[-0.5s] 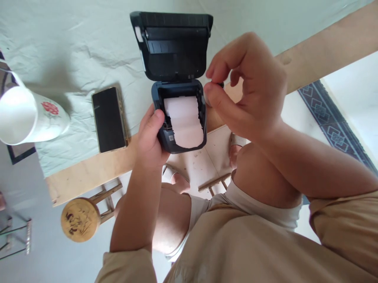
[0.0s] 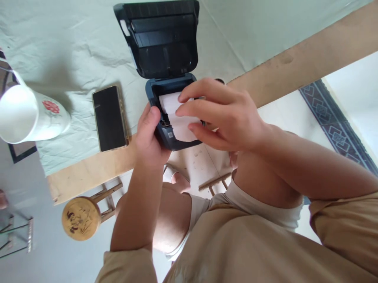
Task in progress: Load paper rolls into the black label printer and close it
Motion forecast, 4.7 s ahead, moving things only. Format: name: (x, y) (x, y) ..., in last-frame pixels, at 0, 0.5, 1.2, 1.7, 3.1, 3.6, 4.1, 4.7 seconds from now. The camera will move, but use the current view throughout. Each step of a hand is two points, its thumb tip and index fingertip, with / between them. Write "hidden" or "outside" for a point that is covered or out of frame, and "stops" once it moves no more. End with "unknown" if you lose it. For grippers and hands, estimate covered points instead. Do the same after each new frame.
white paper roll with wide black core: (219, 82) (219, 82) (210, 93) (226, 76) (211, 94) (212, 87) (228, 55) (192, 84)
left hand: (150, 103)/(172, 109) (149, 103)/(169, 107) (148, 104)/(170, 109) (149, 101)/(171, 106) (150, 104)/(168, 103) (148, 102)/(169, 101) stops
right hand: (197, 118)/(181, 113) (209, 88)/(200, 70) (212, 105)/(195, 88) (209, 90)/(222, 75) (203, 101)/(200, 85) (208, 84)/(202, 66) (227, 68)/(209, 21) (201, 98)/(186, 67)

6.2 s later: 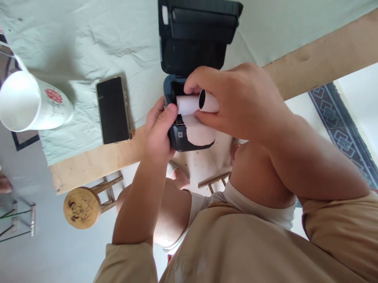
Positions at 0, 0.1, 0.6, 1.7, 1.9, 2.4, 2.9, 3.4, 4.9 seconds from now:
black label printer: (188, 106) (187, 106) (184, 102) (186, 104) (186, 105) (188, 108) (185, 108) (189, 106) (174, 99)
white paper roll with narrow core: (188, 105) (186, 96) (229, 82) (213, 88) stops
white paper roll with wide black core: (209, 101) (218, 93) (252, 82) (207, 85) (211, 86) (193, 95) (186, 111) (193, 111) (183, 129)
left hand: (172, 100)/(182, 104) (168, 98)/(181, 98) (163, 93)/(167, 78) (165, 93)/(170, 82) (166, 93)/(171, 80) (169, 96)/(174, 82) (176, 104)/(173, 84) (193, 120)/(174, 81) (135, 85)/(175, 70)
right hand: (198, 111)/(193, 98) (203, 109)/(194, 90) (239, 96)/(238, 76) (210, 107)/(205, 70) (210, 101)/(211, 84) (195, 103)/(191, 98) (192, 123)/(192, 125) (210, 105)/(209, 73) (194, 106)/(181, 64)

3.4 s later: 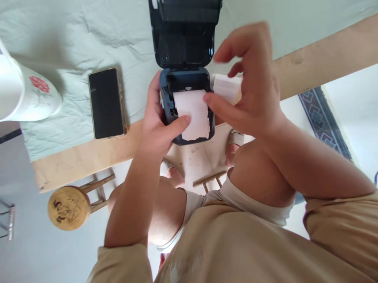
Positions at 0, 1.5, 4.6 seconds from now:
black label printer: (187, 101) (172, 92) (156, 86)
white paper roll with wide black core: (191, 106) (181, 123) (171, 121)
left hand: (191, 115)/(172, 74) (131, 73)/(173, 62) (130, 96)/(154, 92)
right hand: (209, 100)/(209, 67) (192, 99)/(180, 55) (133, 47)/(127, 60)

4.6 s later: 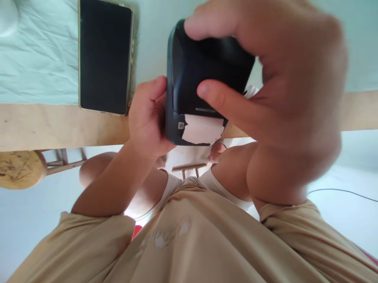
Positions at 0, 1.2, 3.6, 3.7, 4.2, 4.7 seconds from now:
black label printer: (204, 83) (208, 89) (207, 92) (208, 94) (213, 94) (208, 91)
white paper roll with wide black core: (203, 129) (204, 130) (211, 91) (210, 90) (222, 106) outside
left hand: (154, 71)/(185, 78) (173, 73)/(210, 78) (164, 71)/(204, 79) (173, 75)/(204, 80) (190, 83)/(205, 91) (173, 75)/(197, 78)

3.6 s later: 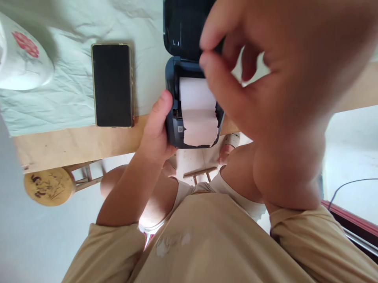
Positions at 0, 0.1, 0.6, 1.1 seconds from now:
white paper roll with wide black core: (197, 94) (195, 94) (207, 106) (337, 7)
left hand: (155, 87)/(188, 86) (162, 88)/(188, 87) (176, 92)/(192, 96) (162, 87)/(183, 86)

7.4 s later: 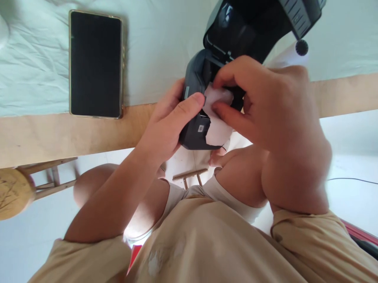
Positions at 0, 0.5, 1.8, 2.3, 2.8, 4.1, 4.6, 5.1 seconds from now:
black label printer: (210, 94) (201, 87) (204, 88) (205, 88) (204, 90) (211, 91) (204, 88) (206, 87)
white paper roll with narrow core: (217, 102) (333, 38) (248, 69) stops
white paper roll with wide black core: (289, 55) (289, 55) (287, 57) (327, 39) hidden (215, 91) (205, 96) (207, 98)
left hand: (202, 86)/(210, 84) (173, 74)/(191, 88) (182, 77)/(197, 84) (183, 77)/(195, 84) (185, 78)/(193, 88) (195, 86)/(199, 84) (205, 106)/(194, 88) (198, 111)/(195, 93)
right hand: (218, 108)/(215, 91) (363, 27)/(294, 21) (276, 71)/(292, 33) (340, 22)/outside unknown

